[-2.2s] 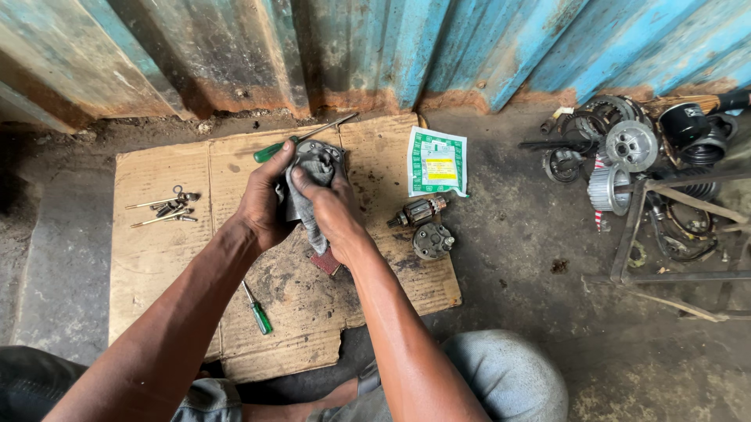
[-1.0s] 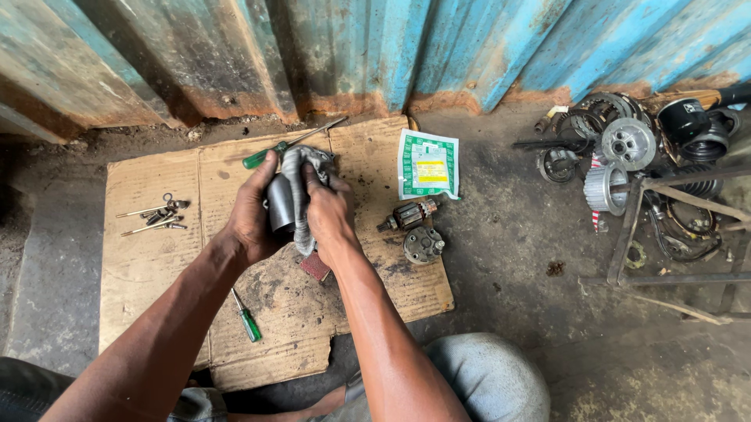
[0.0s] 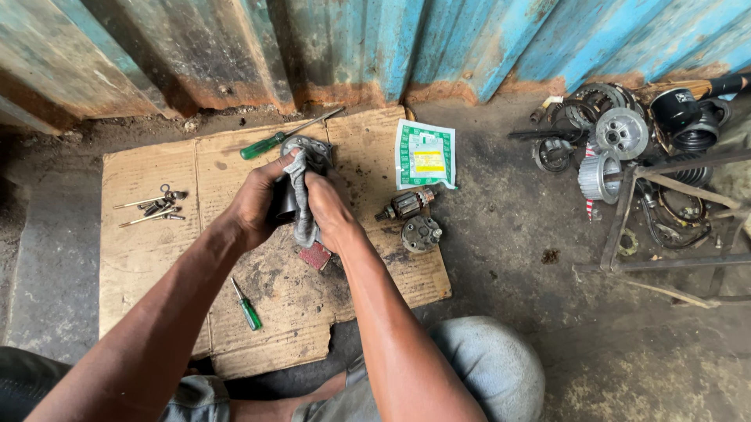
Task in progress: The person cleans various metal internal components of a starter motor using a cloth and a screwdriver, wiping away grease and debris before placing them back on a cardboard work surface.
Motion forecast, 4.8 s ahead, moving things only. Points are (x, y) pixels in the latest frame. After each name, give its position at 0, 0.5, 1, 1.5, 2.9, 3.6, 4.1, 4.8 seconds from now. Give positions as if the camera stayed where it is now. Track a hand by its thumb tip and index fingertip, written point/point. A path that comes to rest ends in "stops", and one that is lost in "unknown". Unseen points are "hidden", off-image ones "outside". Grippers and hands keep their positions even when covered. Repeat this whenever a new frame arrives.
dark metal cylindrical motor housing: (286, 197) (286, 197) (286, 200) (273, 213) (231, 257) (201, 245) (180, 227) (222, 237)
grey cleaning cloth: (303, 195) (305, 187) (301, 189) (290, 199) (221, 274) (311, 210) (277, 217) (223, 208)
left hand: (295, 154)/(311, 181) (278, 146)/(309, 165) (278, 158)/(311, 174) (261, 174)/(300, 196) (193, 216)/(254, 224) (145, 199)/(223, 213) (111, 198)/(194, 204) (238, 255)/(236, 223)
right hand: (302, 179)/(294, 195) (319, 175)/(301, 177) (320, 172)/(301, 181) (307, 170)/(291, 193) (204, 239)/(223, 192) (304, 184)/(305, 155) (271, 176)/(285, 164) (203, 259)/(234, 219)

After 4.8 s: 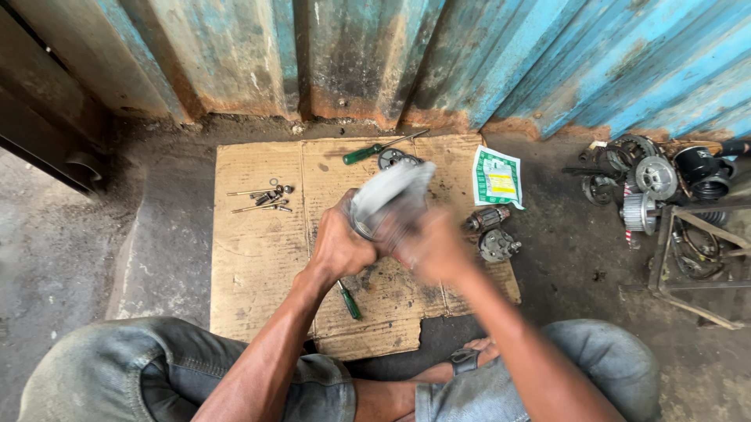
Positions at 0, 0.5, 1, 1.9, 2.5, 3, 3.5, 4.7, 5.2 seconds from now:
dark metal cylindrical motor housing: (366, 220) (384, 255) (372, 251) (378, 224) (351, 223) (371, 243) (379, 244) (417, 223) (381, 235)
grey cleaning cloth: (391, 196) (387, 248) (421, 194) (420, 205) (449, 188) (362, 222) (376, 218) (387, 219) (382, 212)
left hand: (384, 237)/(375, 210) (370, 287)/(391, 231) (378, 290)/(383, 199) (373, 244)/(375, 172) (358, 211)/(358, 183) (377, 209)/(371, 210) (372, 210)/(369, 225) (289, 158)/(307, 188) (363, 197)/(388, 204)
right hand: (375, 235)/(391, 206) (417, 274)/(396, 272) (426, 235)/(432, 210) (414, 204)/(412, 208) (462, 204)/(457, 178) (378, 210)/(367, 188) (401, 201)/(370, 195) (449, 176)/(400, 193) (398, 193)/(390, 219)

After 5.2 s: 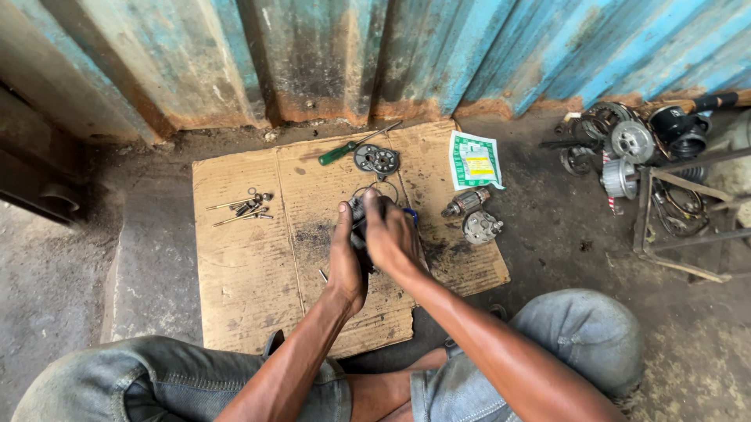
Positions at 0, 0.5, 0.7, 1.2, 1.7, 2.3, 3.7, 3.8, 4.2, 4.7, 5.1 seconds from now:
dark metal cylindrical motor housing: (363, 237) (368, 248) (352, 250) (357, 241) (342, 243) (333, 242) (345, 230) (357, 236) (310, 218) (318, 216) (353, 238)
grey cleaning cloth: (361, 213) (371, 214) (352, 220) (362, 222) (344, 235) (340, 230) (346, 264) (356, 264) (368, 251) (349, 246) (355, 257)
left hand: (338, 201)/(368, 205) (333, 198)/(375, 208) (310, 209)/(360, 219) (328, 193)/(362, 211) (318, 195)/(358, 209) (300, 192)/(349, 206) (337, 199)/(345, 204) (352, 203)/(357, 209) (291, 186)/(305, 190) (296, 189)/(319, 195) (339, 209)/(350, 218)
right hand: (374, 194)/(372, 220) (398, 184)/(376, 202) (373, 201)/(366, 217) (378, 196)/(369, 209) (337, 239)/(349, 192) (348, 236)/(346, 227) (353, 278)/(353, 249) (366, 274)/(369, 264) (370, 258)/(361, 240) (350, 264)/(353, 228) (345, 270)/(347, 266)

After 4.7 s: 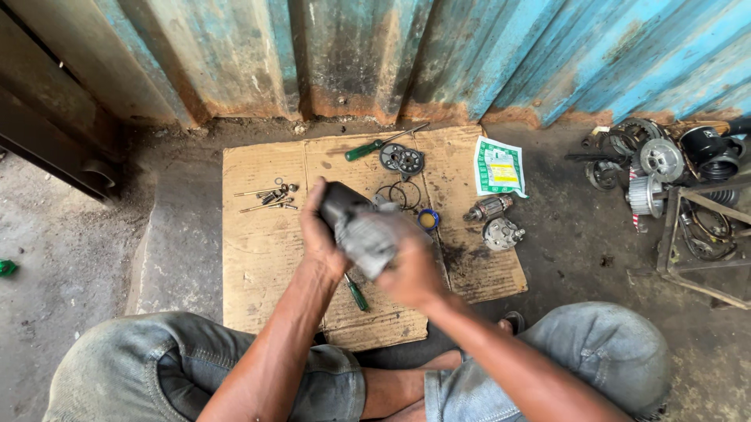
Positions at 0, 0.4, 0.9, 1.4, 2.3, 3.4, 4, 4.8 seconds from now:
dark metal cylindrical motor housing: (341, 209) (376, 233) (329, 212) (349, 220) (365, 226) (382, 216) (362, 220) (311, 146)
grey cleaning cloth: (371, 240) (373, 252) (406, 207) (366, 232) (405, 228) (387, 233) (365, 246) (502, 181)
left hand: (323, 181)/(344, 189) (362, 204)/(372, 213) (299, 182)/(318, 189) (336, 188)/(351, 198) (352, 197)/(362, 196) (376, 203)/(399, 218) (361, 196)/(358, 202) (334, 169)/(307, 141)
right hand: (371, 258)/(376, 223) (364, 264)/(365, 261) (401, 211)/(399, 201) (336, 287)/(352, 229) (368, 291)/(368, 255) (375, 253)/(369, 245) (394, 262)/(391, 262) (492, 148)/(481, 153)

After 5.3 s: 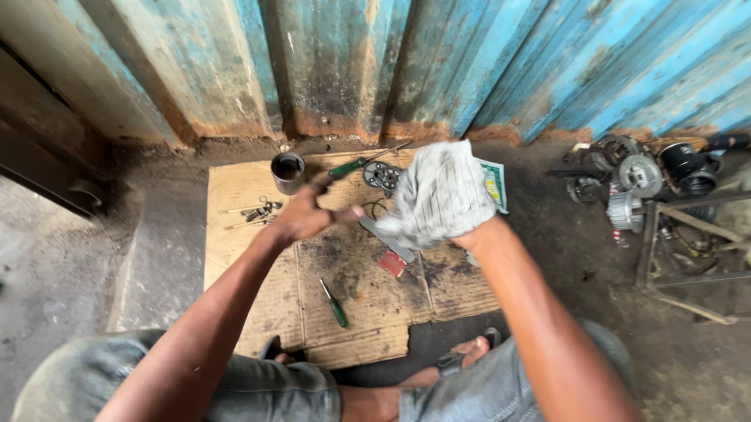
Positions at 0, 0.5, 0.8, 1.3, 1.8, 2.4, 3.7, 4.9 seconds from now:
grey cleaning cloth: (439, 196) (366, 245) (343, 194) (287, 207) (271, 208) (331, 222) (347, 245) (346, 247)
thin black rubber O-ring: (388, 213) (388, 213) (388, 213) (388, 213) (392, 208) (386, 212) (379, 242) (387, 230)
left hand: (356, 217)/(337, 175) (353, 224)/(373, 216) (304, 185)/(324, 172) (277, 171)/(292, 171) (280, 182)/(285, 182) (346, 220)/(341, 210) (361, 224)/(362, 217) (350, 220)/(348, 213)
right hand: (419, 172)/(410, 191) (438, 172)/(407, 196) (425, 181)/(424, 184) (386, 262)/(385, 253) (401, 205)/(414, 197) (394, 227)/(392, 210) (388, 246)/(388, 224) (398, 223)/(399, 216)

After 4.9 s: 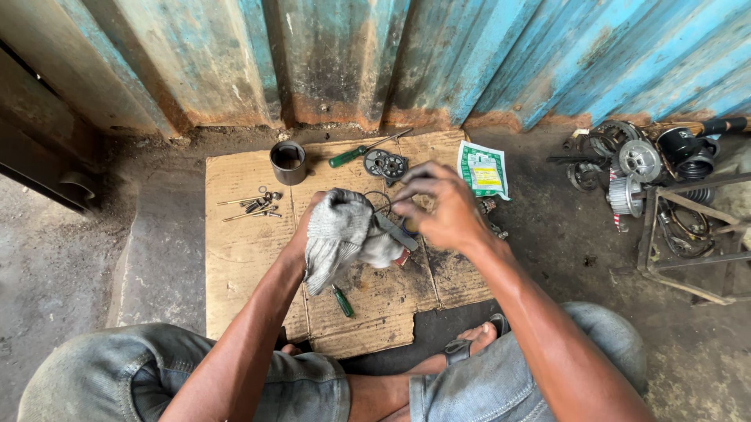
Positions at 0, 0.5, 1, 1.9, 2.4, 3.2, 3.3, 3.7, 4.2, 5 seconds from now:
thin black rubber O-ring: (387, 218) (386, 220) (368, 234) (384, 210) (384, 209) (370, 229) (371, 230) (381, 229) (377, 218) (374, 220)
left hand: (348, 209)/(345, 202) (352, 209)/(354, 201) (356, 214)/(356, 206) (341, 197)/(345, 195) (348, 204)/(355, 205) (352, 213)/(343, 202) (355, 216)/(344, 203) (363, 222)/(352, 209) stops
right hand: (399, 210)/(400, 203) (397, 204)/(396, 200) (376, 225)/(376, 219) (401, 204)/(405, 199) (399, 206)/(404, 200) (387, 228)/(382, 215) (386, 227)/(380, 218) (393, 228)/(389, 221) (391, 240)/(392, 215) (387, 230)/(386, 224)

